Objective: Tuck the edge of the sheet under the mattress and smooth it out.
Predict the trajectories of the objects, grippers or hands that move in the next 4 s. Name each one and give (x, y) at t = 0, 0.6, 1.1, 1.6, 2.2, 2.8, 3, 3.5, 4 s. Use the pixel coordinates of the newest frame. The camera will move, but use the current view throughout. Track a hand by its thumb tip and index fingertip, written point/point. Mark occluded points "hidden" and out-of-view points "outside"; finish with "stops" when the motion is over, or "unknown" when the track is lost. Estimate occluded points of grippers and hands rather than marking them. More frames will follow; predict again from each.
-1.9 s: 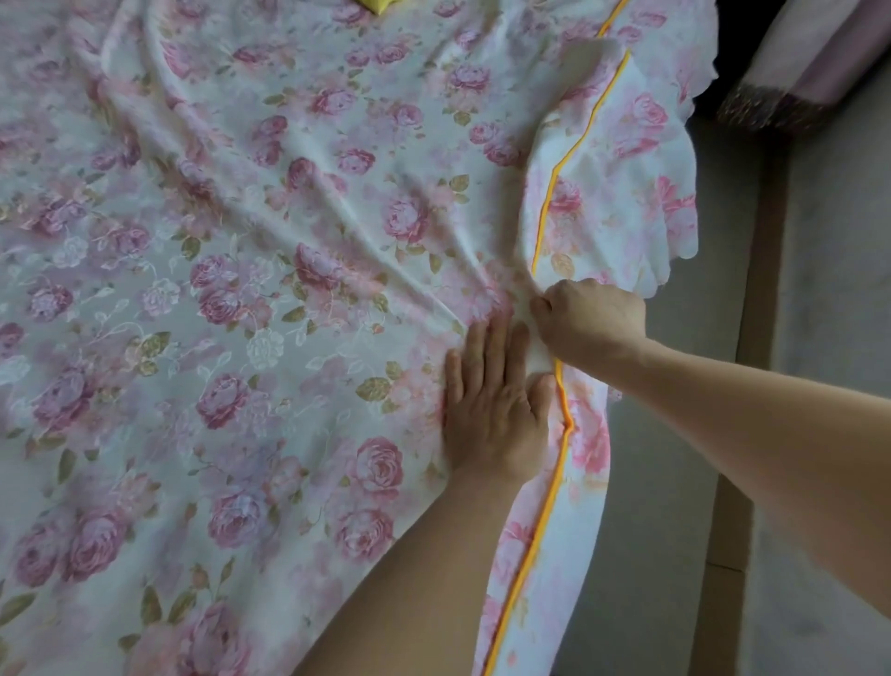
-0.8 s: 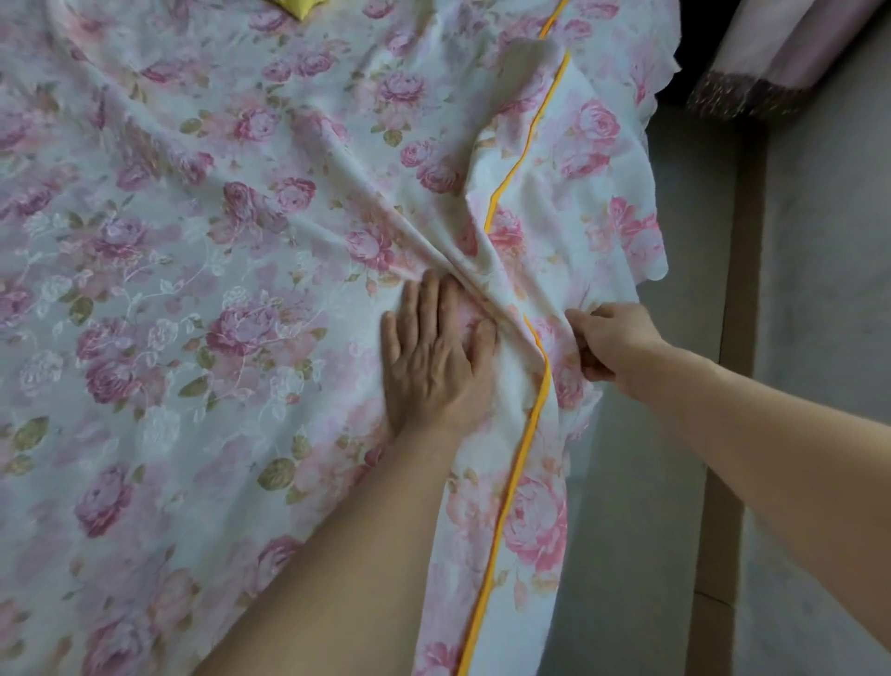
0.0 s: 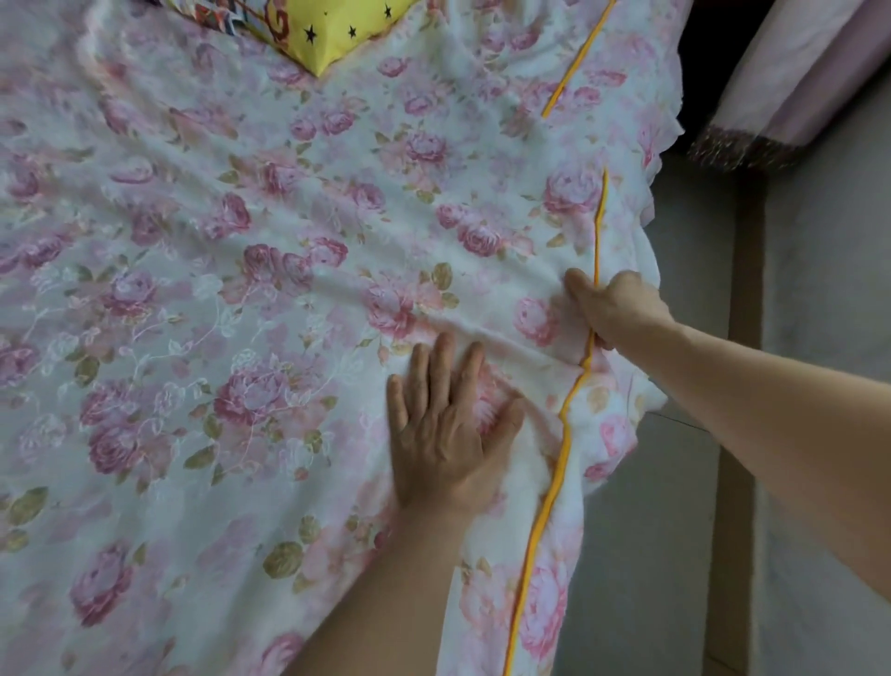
pink floral bed sheet: (313, 348) (312, 317) (371, 278) (376, 238) (419, 198) (426, 161) (425, 167) (430, 187) (437, 166)
left hand: (515, 403)/(474, 342) (351, 360)/(298, 330) (561, 248)/(528, 208) (561, 243)/(515, 200) (518, 168)/(475, 149) (530, 171)/(508, 147) (530, 172)/(510, 143) (547, 158)/(513, 141) (552, 157)/(515, 140)
right hand: (576, 272)/(600, 308) (622, 251)/(616, 258) (607, 235)/(616, 257) (661, 166)/(675, 182) (638, 157)/(650, 173) (553, 127)/(550, 132) (544, 127)/(544, 134) (642, 51)/(686, 54) (706, 101)/(703, 119)

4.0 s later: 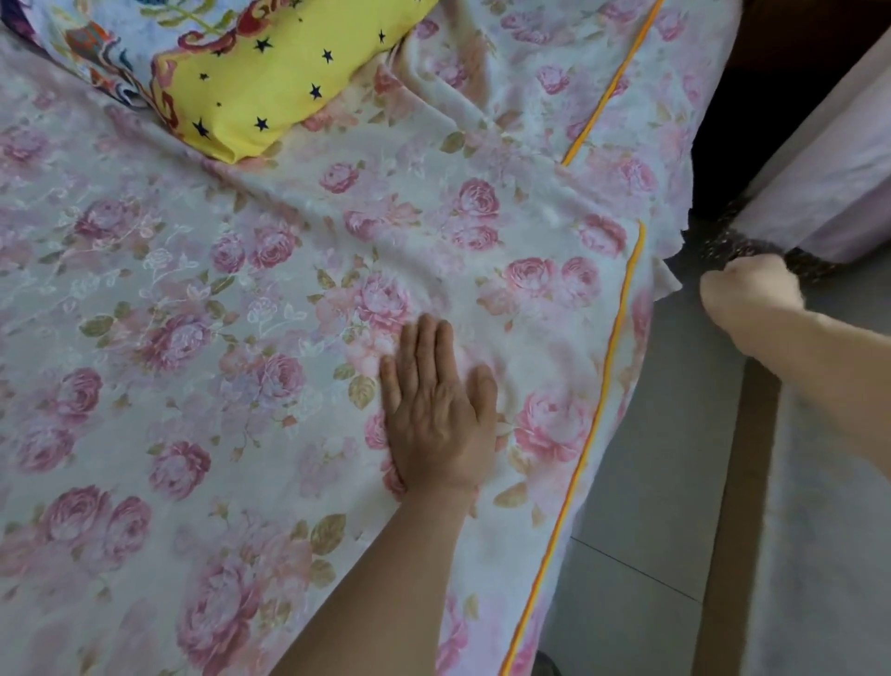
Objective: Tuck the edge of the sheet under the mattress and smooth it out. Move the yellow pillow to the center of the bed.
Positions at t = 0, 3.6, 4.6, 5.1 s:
pink floral bed sheet: (313, 376) (398, 148) (90, 93) (90, 93)
yellow patterned pillow: (209, 42) (209, 42) (247, 32) (252, 48)
left hand: (478, 367)/(438, 321) (518, 143)/(512, 123) (375, 133)/(342, 127) (122, 43)/(191, 93)
right hand: (711, 281)/(705, 299) (494, 99)/(491, 73) outside unknown

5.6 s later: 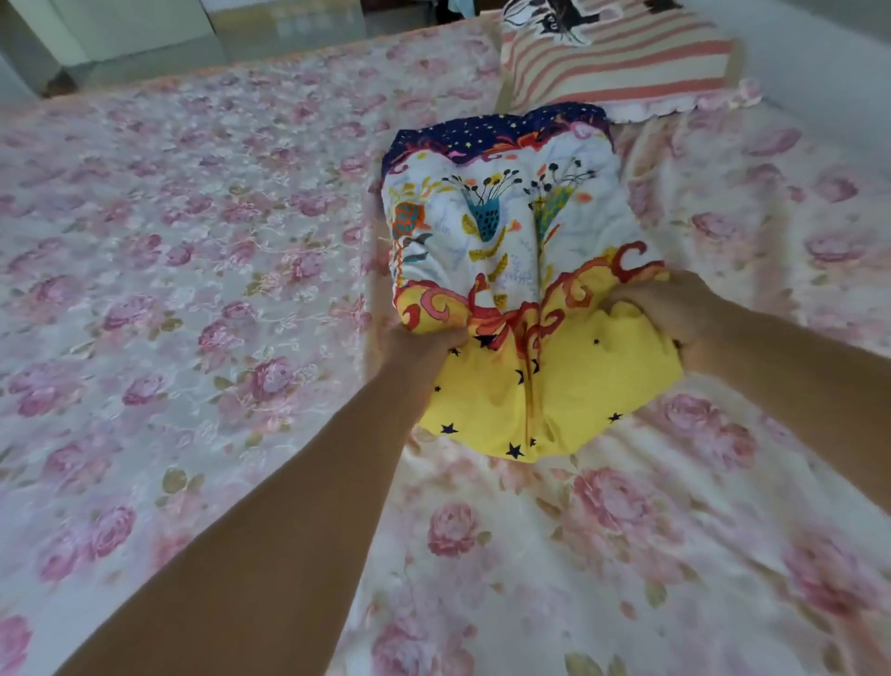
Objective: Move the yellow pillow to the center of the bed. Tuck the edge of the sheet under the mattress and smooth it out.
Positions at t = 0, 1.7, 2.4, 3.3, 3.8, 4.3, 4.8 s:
pink floral bed sheet: (292, 348) (412, 390) (453, 365) (484, 387) (511, 365) (571, 402) (597, 417)
yellow patterned pillow: (521, 265) (188, 352) stops
left hand: (470, 329)/(449, 326) (372, 442)/(352, 403) (405, 424)/(393, 386) (612, 385)/(607, 350) (610, 385)/(608, 345) (770, 446)/(741, 397) (798, 529)/(788, 467)
right hand: (596, 302)/(601, 295) (447, 410)/(464, 379) (572, 360)/(584, 369) (651, 350)/(668, 349) (817, 335)/(828, 326) (801, 368)/(841, 377) outside

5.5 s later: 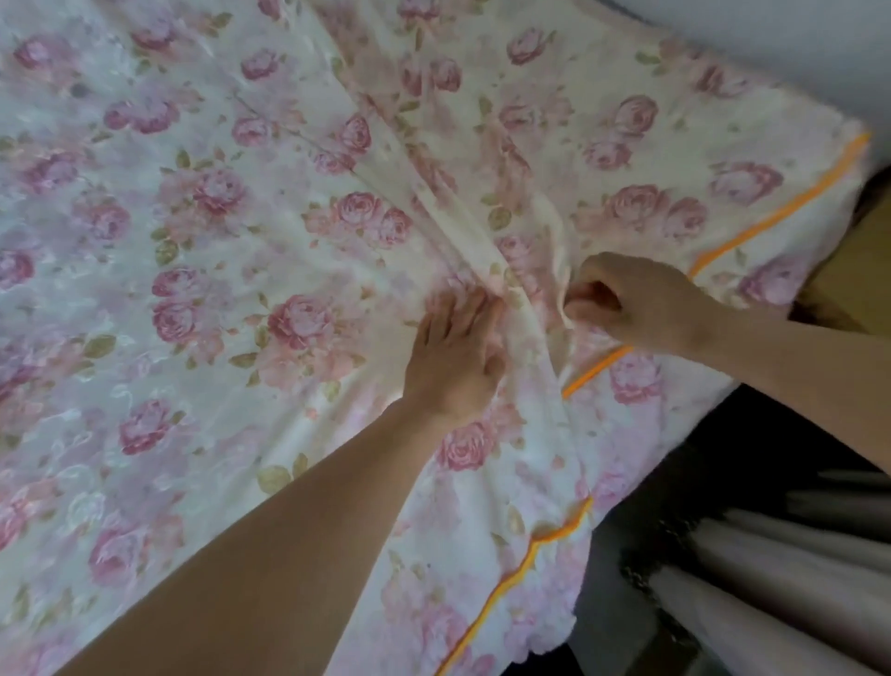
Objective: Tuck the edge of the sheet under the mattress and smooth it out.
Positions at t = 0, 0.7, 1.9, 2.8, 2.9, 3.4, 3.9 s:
pink floral bed sheet: (334, 321) (373, 306) (372, 227) (495, 93) (495, 90) (497, 108) (536, 97)
left hand: (500, 346)/(497, 289) (618, 390)/(616, 360) (626, 397)/(634, 352) (733, 169)/(711, 150) (744, 164)/(727, 141) (772, 188)/(767, 167) (815, 222)/(784, 193)
right hand: (568, 303)/(583, 298) (752, 317)/(722, 309) (554, 250)/(546, 217) (768, 128)/(769, 114) (763, 141)/(757, 140) (840, 122)/(844, 131) (829, 96)/outside

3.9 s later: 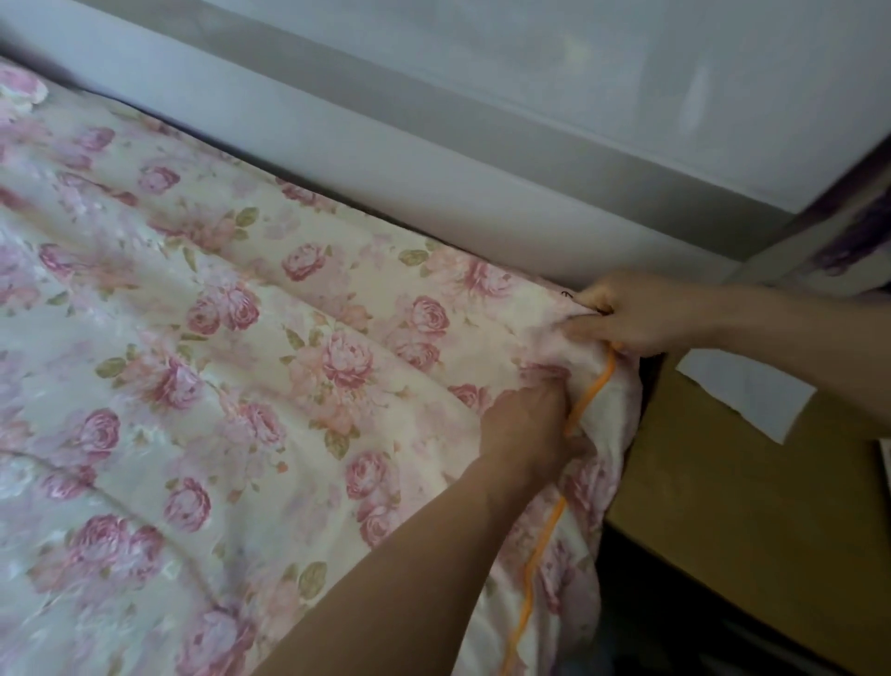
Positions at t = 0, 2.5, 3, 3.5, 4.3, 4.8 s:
pink floral bed sheet: (251, 404) (212, 429) (200, 405) (174, 404) (217, 369) (240, 356)
left hand: (592, 440)/(560, 403) (597, 432)/(577, 398) (453, 325)/(451, 293) (427, 228)/(427, 262) (439, 245)/(449, 242) (510, 285)/(510, 287)
right hand: (551, 335)/(607, 338) (634, 394)/(652, 393) (499, 274)/(499, 260) (449, 263)/(434, 244) (515, 241)/(511, 248) (514, 357)/(540, 313)

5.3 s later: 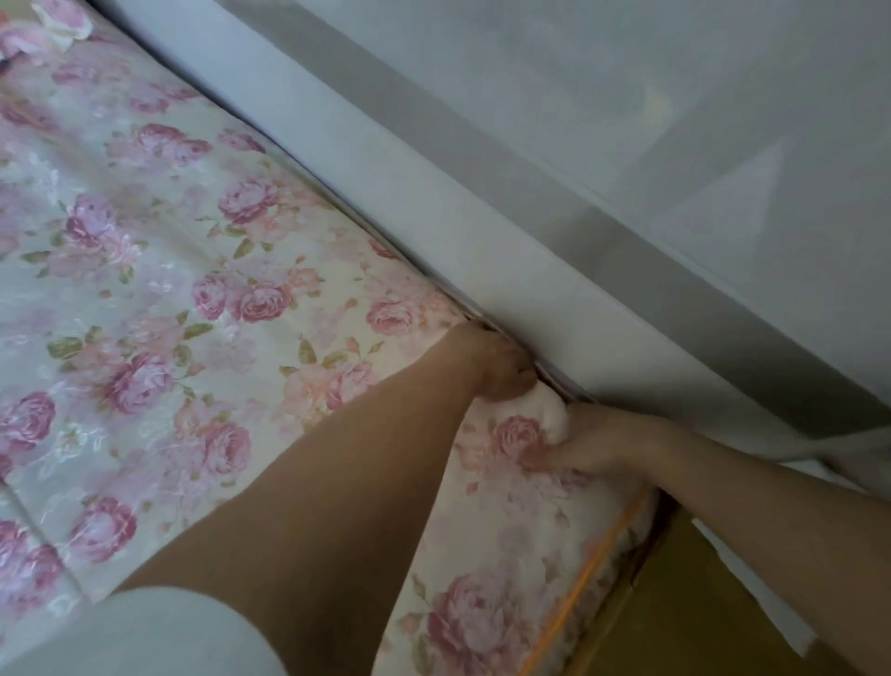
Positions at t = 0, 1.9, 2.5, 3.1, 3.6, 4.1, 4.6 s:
pink floral bed sheet: (209, 362) outside outside outside outside outside outside
left hand: (535, 357)/(532, 360) (220, 292)/(218, 253) (155, 196)/(129, 167) (118, 156)/(82, 132) (116, 159)/(80, 140) (121, 162)/(92, 148) (117, 160)/(87, 146)
right hand: (509, 465)/(532, 442) (98, 291)/(101, 276) (180, 195)/(237, 144) (163, 126)/(197, 120) (154, 65)/(155, 61) (141, 48)/(152, 49) (99, 41)/(82, 10)

